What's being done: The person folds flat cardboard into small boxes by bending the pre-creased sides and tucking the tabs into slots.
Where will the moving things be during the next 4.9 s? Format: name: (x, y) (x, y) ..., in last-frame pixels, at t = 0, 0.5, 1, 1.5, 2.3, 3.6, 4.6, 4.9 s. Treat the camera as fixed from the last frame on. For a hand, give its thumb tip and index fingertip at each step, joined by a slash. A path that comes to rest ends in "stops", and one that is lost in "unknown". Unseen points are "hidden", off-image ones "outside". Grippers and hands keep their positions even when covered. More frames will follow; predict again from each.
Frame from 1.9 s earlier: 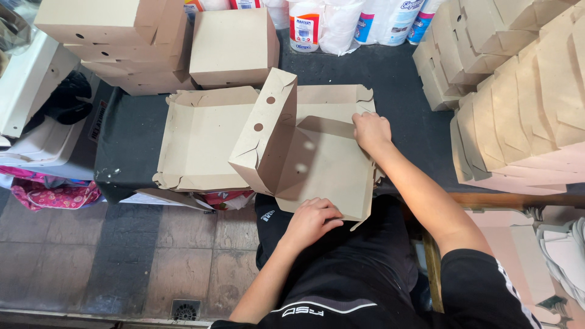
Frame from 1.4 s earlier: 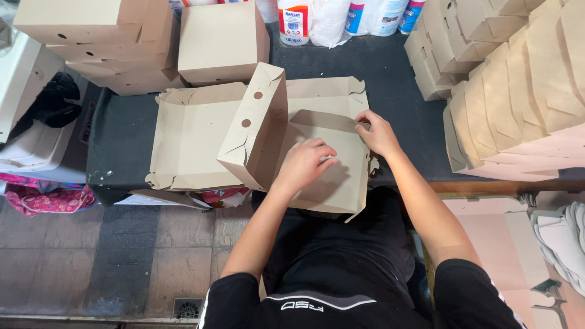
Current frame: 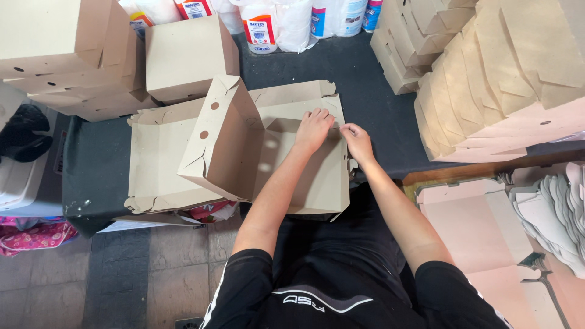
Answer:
brown cardboard clamshell box: (261, 154) (263, 155) (260, 157) (256, 148) (277, 144) (281, 148) stops
left hand: (327, 127)/(328, 126) (323, 129)/(326, 126) (318, 120)/(317, 117) (290, 98)/(292, 94) (283, 180)/(283, 167) (273, 183)/(273, 185) (257, 132)/(257, 115) (256, 125)/(254, 117)
right hand: (341, 128)/(338, 126) (341, 126)/(336, 123) (345, 125)/(350, 112) (340, 145)/(339, 129) (376, 131)/(372, 119) (295, 190)/(296, 178) (283, 190)/(284, 206) (283, 190)/(285, 201)

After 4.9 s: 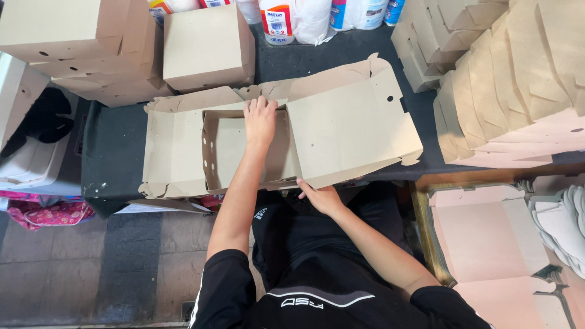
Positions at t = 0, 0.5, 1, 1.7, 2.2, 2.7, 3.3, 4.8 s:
brown cardboard clamshell box: (296, 142) (295, 140) (297, 139) (321, 135) (335, 137) stops
left hand: (273, 115)/(273, 106) (273, 109)/(273, 110) (272, 109)/(272, 108) (246, 167)/(245, 163) (253, 207)/(264, 209) (267, 220)/(268, 220) (272, 207)/(268, 205) (233, 155)/(239, 156)
right hand: (299, 182)/(299, 193) (300, 180)/(302, 188) (300, 179)/(303, 186) (341, 168)/(326, 176) (368, 167)/(356, 174) (345, 184)/(340, 195) (312, 195)/(306, 200) (325, 205)/(320, 205)

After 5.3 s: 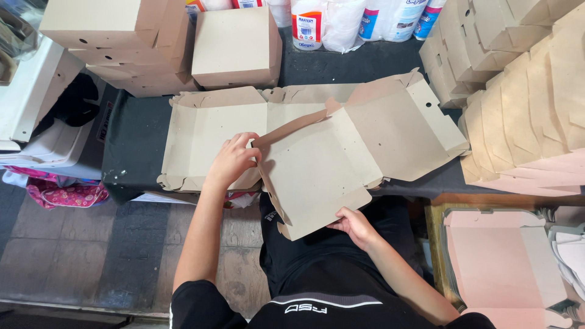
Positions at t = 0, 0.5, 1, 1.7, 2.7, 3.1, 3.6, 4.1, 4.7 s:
left hand: (253, 164)/(253, 162) (260, 166)/(258, 164) (264, 167)/(263, 165) (266, 167)/(264, 164) (264, 172)/(264, 164) (269, 171)/(266, 163) (261, 167)/(267, 158) (253, 152)/(261, 140) (257, 146)/(243, 135)

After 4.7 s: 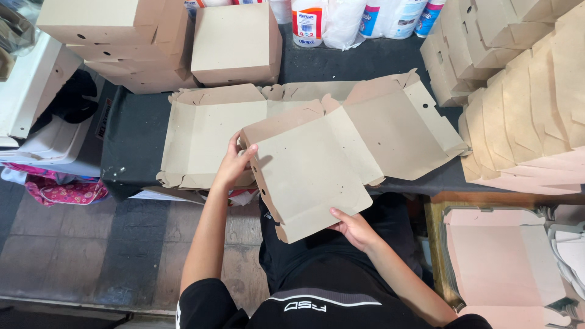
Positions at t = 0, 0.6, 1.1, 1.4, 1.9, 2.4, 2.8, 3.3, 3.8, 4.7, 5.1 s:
brown cardboard clamshell box: (350, 149) (347, 146) (336, 142) (338, 141) (338, 141) (332, 138) (329, 135) (292, 132) (270, 132) stops
left hand: (257, 143)/(243, 132) (257, 194)/(259, 186) (230, 183)/(231, 178) (219, 183)/(232, 174) (264, 200)/(236, 183) (262, 197)/(257, 190) (273, 183)/(283, 189) (233, 185)/(238, 183) (217, 185)/(216, 180) (302, 185)/(303, 174) (313, 190)/(308, 170)
right hand: (331, 209)/(330, 201) (329, 205)/(326, 198) (383, 187)/(363, 183) (417, 177)/(393, 179) (422, 165)/(406, 170) (398, 174)/(396, 169) (388, 184)/(390, 183) (353, 188)/(343, 191) (322, 177)/(312, 180) (330, 185)/(329, 176) (338, 189)/(344, 173)

